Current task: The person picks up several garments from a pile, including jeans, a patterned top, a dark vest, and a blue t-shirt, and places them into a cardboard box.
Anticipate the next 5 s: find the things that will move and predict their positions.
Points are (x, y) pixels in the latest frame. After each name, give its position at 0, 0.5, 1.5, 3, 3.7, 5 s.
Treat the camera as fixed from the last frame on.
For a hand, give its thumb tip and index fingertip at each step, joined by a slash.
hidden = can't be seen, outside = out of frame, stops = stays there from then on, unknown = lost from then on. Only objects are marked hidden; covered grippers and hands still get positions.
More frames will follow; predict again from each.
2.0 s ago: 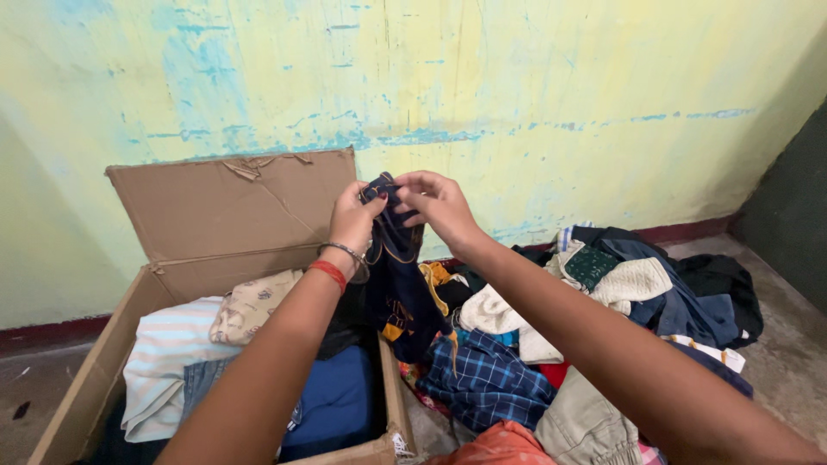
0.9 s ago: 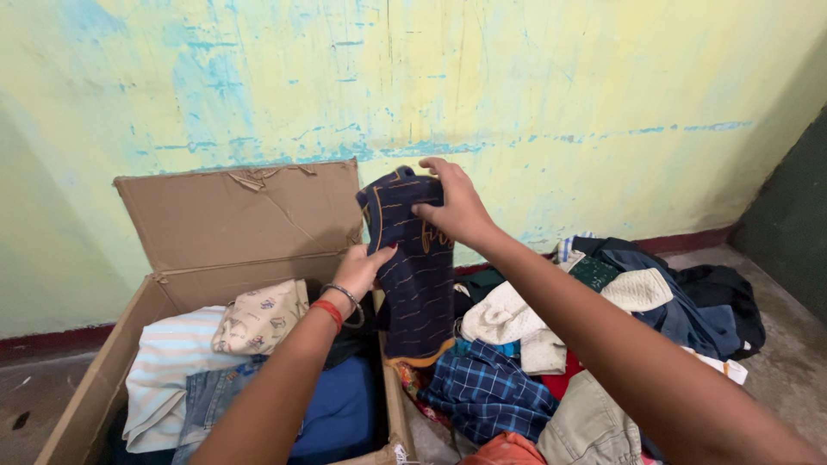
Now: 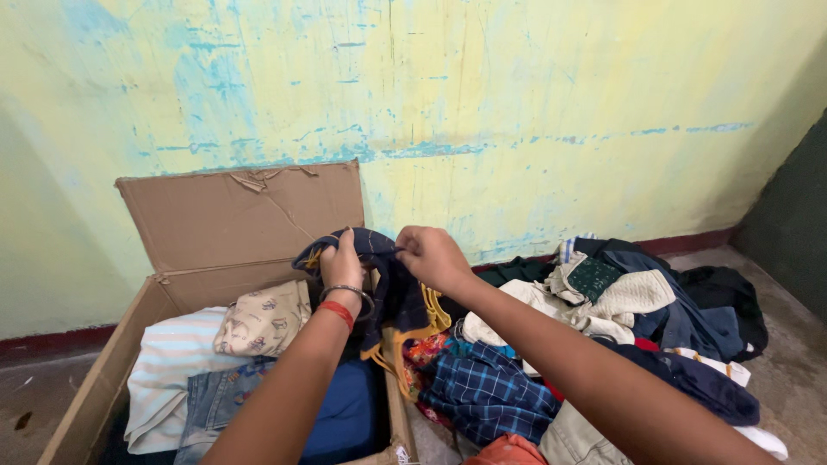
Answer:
navy striped vest with orange trim: (385, 278) (369, 267) (395, 271) (352, 269) (300, 290) (214, 336)
left hand: (347, 228)/(359, 245) (330, 226)/(348, 238) (370, 238)/(380, 249) (330, 246)/(335, 240) (275, 261)/(283, 259) (203, 330)/(187, 309)
right hand: (401, 259)/(401, 248) (393, 263)/(387, 256) (407, 222)/(404, 218) (366, 272)/(372, 247) (308, 291)/(307, 275) (229, 344)/(248, 304)

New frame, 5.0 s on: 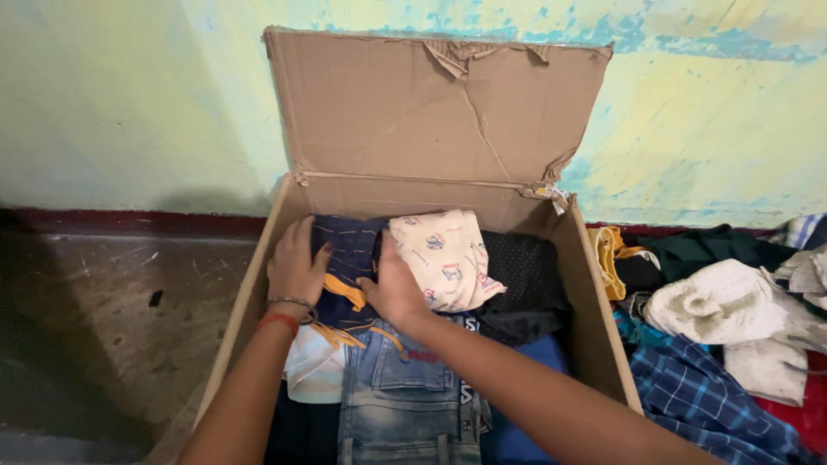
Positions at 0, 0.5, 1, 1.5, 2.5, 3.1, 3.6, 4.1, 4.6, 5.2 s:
navy striped vest with orange trim: (344, 265) (335, 262) (341, 260) (339, 262) (337, 263) (310, 267) stops
left hand: (328, 251)/(312, 221) (356, 287)/(348, 252) (360, 286)/(354, 254) (354, 284)/(349, 258) (374, 297)/(352, 264) (398, 263)/(382, 270) (588, 244)/(584, 231) (635, 300)/(624, 285) (599, 344)/(589, 322) (593, 355)/(580, 335)
right hand: (362, 279)/(386, 232) (366, 294)/(377, 249) (365, 291)/(378, 252) (371, 304)/(396, 251) (380, 313)/(398, 259) (438, 329)/(429, 291) (583, 278)/(577, 260) (643, 302)/(636, 300) (614, 362)/(611, 362) (635, 359)/(635, 328)

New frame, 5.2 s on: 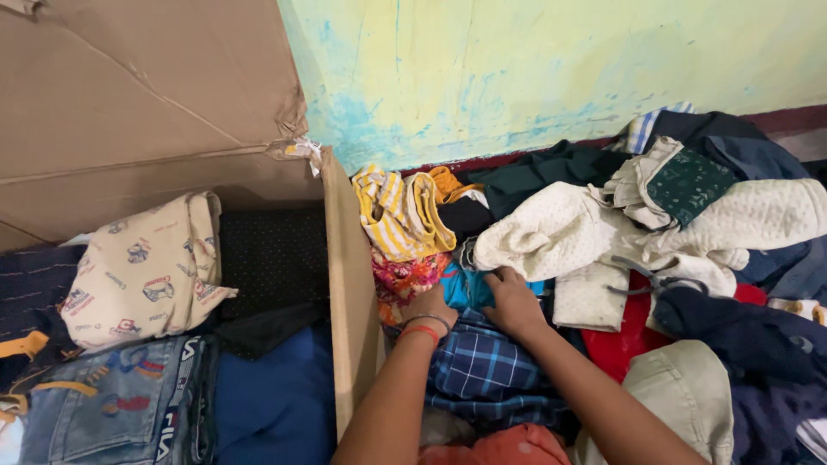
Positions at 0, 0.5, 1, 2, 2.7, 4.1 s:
bright blue printed t-shirt: (470, 287) (475, 280) (469, 290) (459, 276) (385, 333) (372, 353)
left hand: (449, 312)/(440, 291) (462, 315)/(444, 255) (423, 260)/(426, 253) (414, 174)/(426, 172) (356, 138)/(358, 168) (267, 146)/(264, 141)
right hand: (486, 310)/(485, 275) (475, 269)/(480, 267) (456, 239)/(462, 242) (503, 110)/(483, 112) (471, 148)/(501, 77) (554, 31)/outside

